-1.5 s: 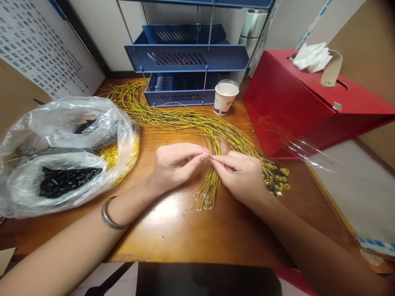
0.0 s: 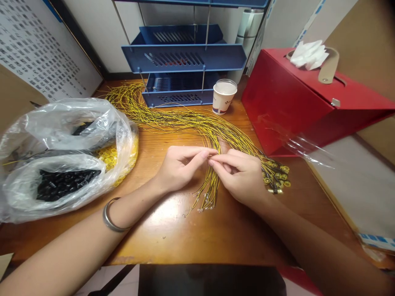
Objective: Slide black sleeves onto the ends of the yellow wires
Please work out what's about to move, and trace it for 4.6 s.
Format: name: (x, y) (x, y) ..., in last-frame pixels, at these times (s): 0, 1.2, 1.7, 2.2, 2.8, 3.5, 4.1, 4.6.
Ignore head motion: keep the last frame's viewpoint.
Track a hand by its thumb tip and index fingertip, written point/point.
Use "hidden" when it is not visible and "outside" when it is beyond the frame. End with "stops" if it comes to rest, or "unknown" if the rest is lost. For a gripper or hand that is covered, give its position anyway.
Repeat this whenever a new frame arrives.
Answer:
yellow and black wire pair: (209, 158) (209, 158) (200, 168) (199, 169) (207, 152) (212, 158) stops
left hand: (210, 154)/(218, 155) (210, 157)/(212, 157) (201, 144)/(208, 147) (200, 141)/(206, 145) (201, 148)/(200, 155) (214, 158)/(211, 162) (213, 159)/(209, 163) (213, 159)/(209, 165)
right hand: (213, 160)/(210, 164) (211, 162)/(208, 161) (207, 173)/(201, 172) (206, 168)/(207, 171) (219, 155)/(218, 156) (216, 160)/(214, 161) stops

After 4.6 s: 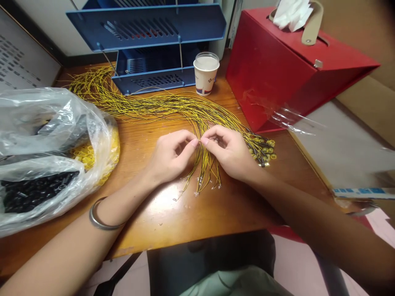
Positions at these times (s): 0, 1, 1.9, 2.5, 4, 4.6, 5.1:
yellow and black wire pair: (200, 141) (200, 143) (198, 142) (198, 141) (197, 142) (198, 146) (208, 164)
left hand: (199, 142)/(197, 150) (200, 146)/(196, 151) (197, 141)/(195, 151) (196, 142)/(195, 149) (195, 139)/(194, 149) (204, 155)/(209, 144) (203, 151)/(207, 152)
right hand: (202, 140)/(202, 144) (203, 144)/(205, 148) (200, 144)/(200, 144) (201, 143)/(200, 144) (199, 144)/(198, 142) (196, 149)/(204, 143) (209, 133)/(211, 134)

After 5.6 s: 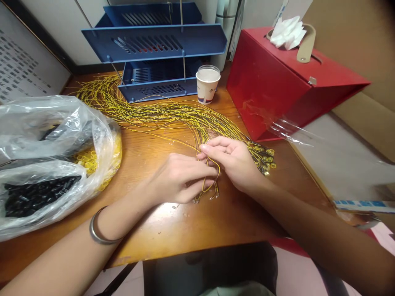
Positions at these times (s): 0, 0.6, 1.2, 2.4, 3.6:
yellow and black wire pair: (218, 170) (226, 226) (217, 215) (223, 225) (225, 245)
left hand: (211, 184)/(219, 178) (196, 154)/(203, 145) (198, 151)/(202, 140) (205, 164)/(213, 159) (183, 128)/(186, 135)
right hand: (200, 148)/(205, 151) (211, 156)/(217, 156) (204, 164)/(209, 163) (206, 156)/(210, 156) (202, 164)/(209, 164)

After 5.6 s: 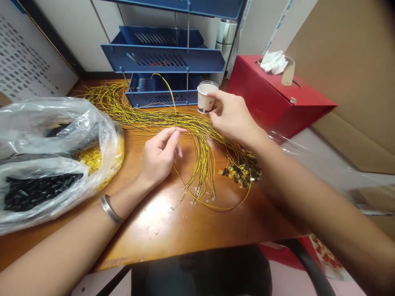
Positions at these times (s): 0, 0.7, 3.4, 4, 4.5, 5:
yellow and black wire pair: (219, 210) (211, 207) (141, 159) (139, 161) (167, 196) (168, 196)
small black sleeve: hidden hidden hidden hidden (181, 139) (191, 144)
left hand: (180, 134)/(186, 133) (179, 140)/(182, 146) (194, 149)/(196, 151) (194, 150)/(196, 152) (188, 141)/(195, 142) (191, 146)/(197, 144)
right hand: (208, 118)/(196, 98) (200, 132)/(184, 148) (44, 196)/(46, 190) unknown

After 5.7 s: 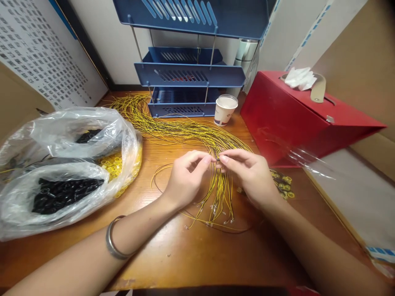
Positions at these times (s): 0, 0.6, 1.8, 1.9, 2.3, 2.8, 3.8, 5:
small black sleeve: (218, 160) (217, 163) (219, 157) (219, 157) (223, 155) (224, 156) (224, 156) (226, 149)
left hand: (211, 158)/(216, 164) (216, 167)/(219, 177) (215, 160)/(217, 167) (214, 160)/(217, 165) (213, 158)/(216, 164) (215, 159)/(217, 162) (216, 160)/(218, 163) (213, 161)/(214, 162)
right hand: (220, 160)/(219, 157) (220, 166)/(216, 163) (222, 159)/(221, 154) (222, 158)/(220, 153) (223, 157)/(220, 149) (222, 159)/(224, 153) (219, 159)/(222, 154) (226, 154)/(221, 144)

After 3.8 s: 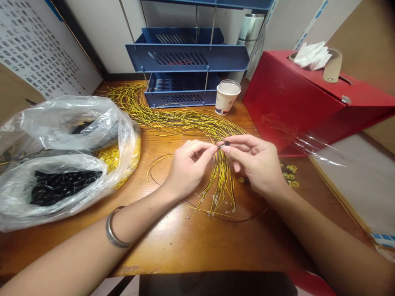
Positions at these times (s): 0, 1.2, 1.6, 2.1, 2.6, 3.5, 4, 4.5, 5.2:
small black sleeve: (225, 144) (228, 137) (223, 142) (220, 147) (219, 149) (218, 150) (218, 148) (218, 148) (220, 146)
right hand: (220, 147)/(224, 142) (228, 142)/(222, 132) (225, 141)/(224, 141) (225, 145)/(222, 147) (224, 146)/(221, 147) (223, 148)/(221, 150) (222, 149)/(219, 148) stops

